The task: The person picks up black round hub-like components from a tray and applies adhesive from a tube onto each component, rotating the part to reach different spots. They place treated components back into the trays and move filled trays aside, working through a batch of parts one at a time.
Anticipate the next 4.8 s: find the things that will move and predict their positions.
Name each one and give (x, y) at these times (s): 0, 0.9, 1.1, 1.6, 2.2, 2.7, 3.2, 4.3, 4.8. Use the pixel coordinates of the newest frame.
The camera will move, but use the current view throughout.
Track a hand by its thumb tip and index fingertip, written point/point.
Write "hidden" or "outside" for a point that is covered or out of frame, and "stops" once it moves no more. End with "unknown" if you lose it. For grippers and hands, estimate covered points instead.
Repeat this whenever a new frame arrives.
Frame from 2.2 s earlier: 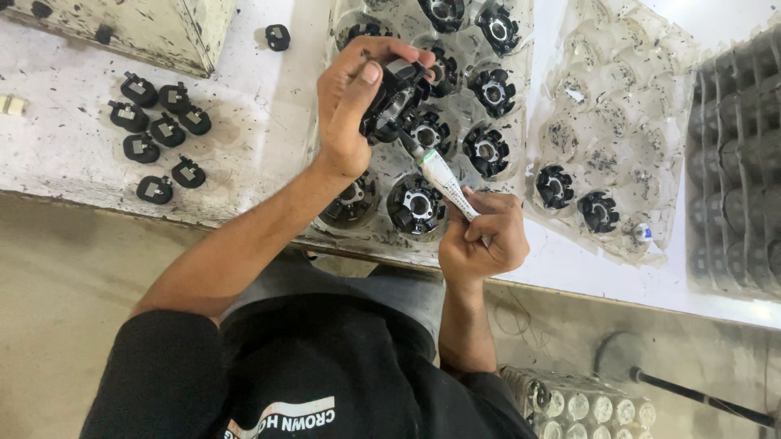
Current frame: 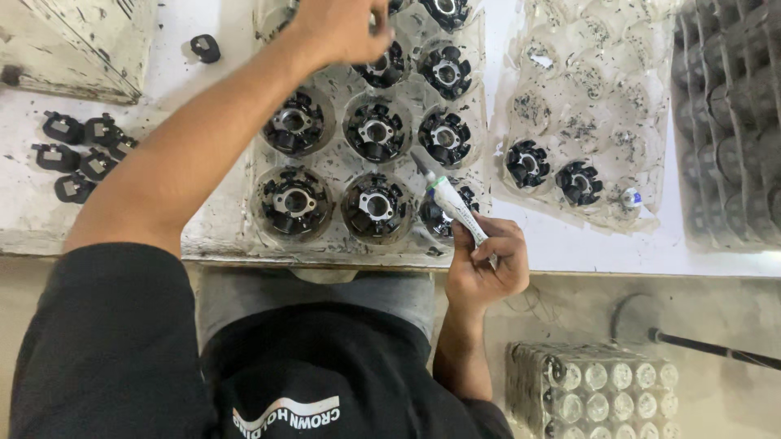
white adhesive tube: (454, 205) (462, 194) (462, 187) (392, 140) (393, 143) (398, 152) (411, 151) (458, 166) (484, 203)
black round hub component: (382, 63) (382, 63) (358, 92) (298, 67) (311, 82) (306, 87) (291, 85) (341, 37) (383, 63)
left hand: (387, 51)/(371, 50) (398, 81)/(377, 67) (355, 82)/(360, 58) (275, 19)/outside (306, 36)/(347, 24) (304, 35)/(344, 21) (263, 37)/(311, 25) outside unknown
right hand: (459, 219)/(483, 251) (468, 213)/(494, 239) (461, 205)/(489, 227) (399, 158)/(427, 186) (405, 161)/(424, 193) (410, 166)/(432, 206) (417, 165)/(444, 209) (463, 187)/(490, 225) (484, 217)/(507, 251)

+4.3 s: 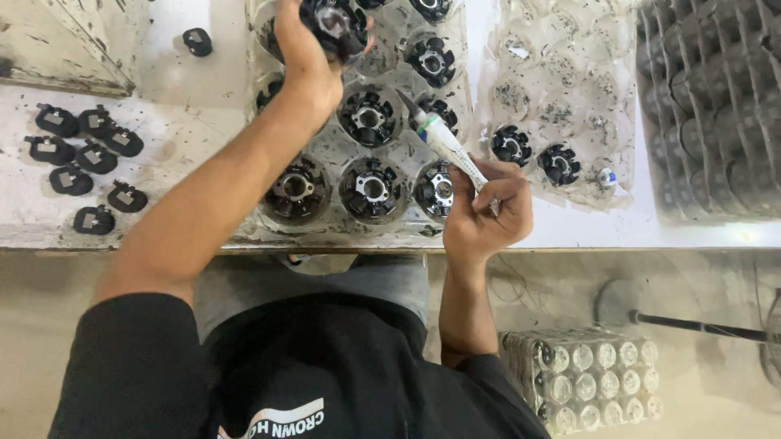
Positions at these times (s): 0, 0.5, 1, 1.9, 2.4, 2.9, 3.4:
white adhesive tube: (448, 145) (472, 183) (463, 190) (404, 130) (401, 126) (402, 125) (408, 128)
black round hub component: (334, 24) (375, 48) (375, 48) (375, 48) (375, 48) (375, 48) hidden
black round hub component: hidden hidden outside (340, 34) (342, 41) (334, 38) (335, 64)
right hand: (453, 166)/(480, 199) (473, 196)/(496, 226) (464, 205)/(485, 233) (409, 146)/(438, 177) (415, 142)/(435, 178) (417, 140)/(438, 178) (420, 141)/(443, 183)

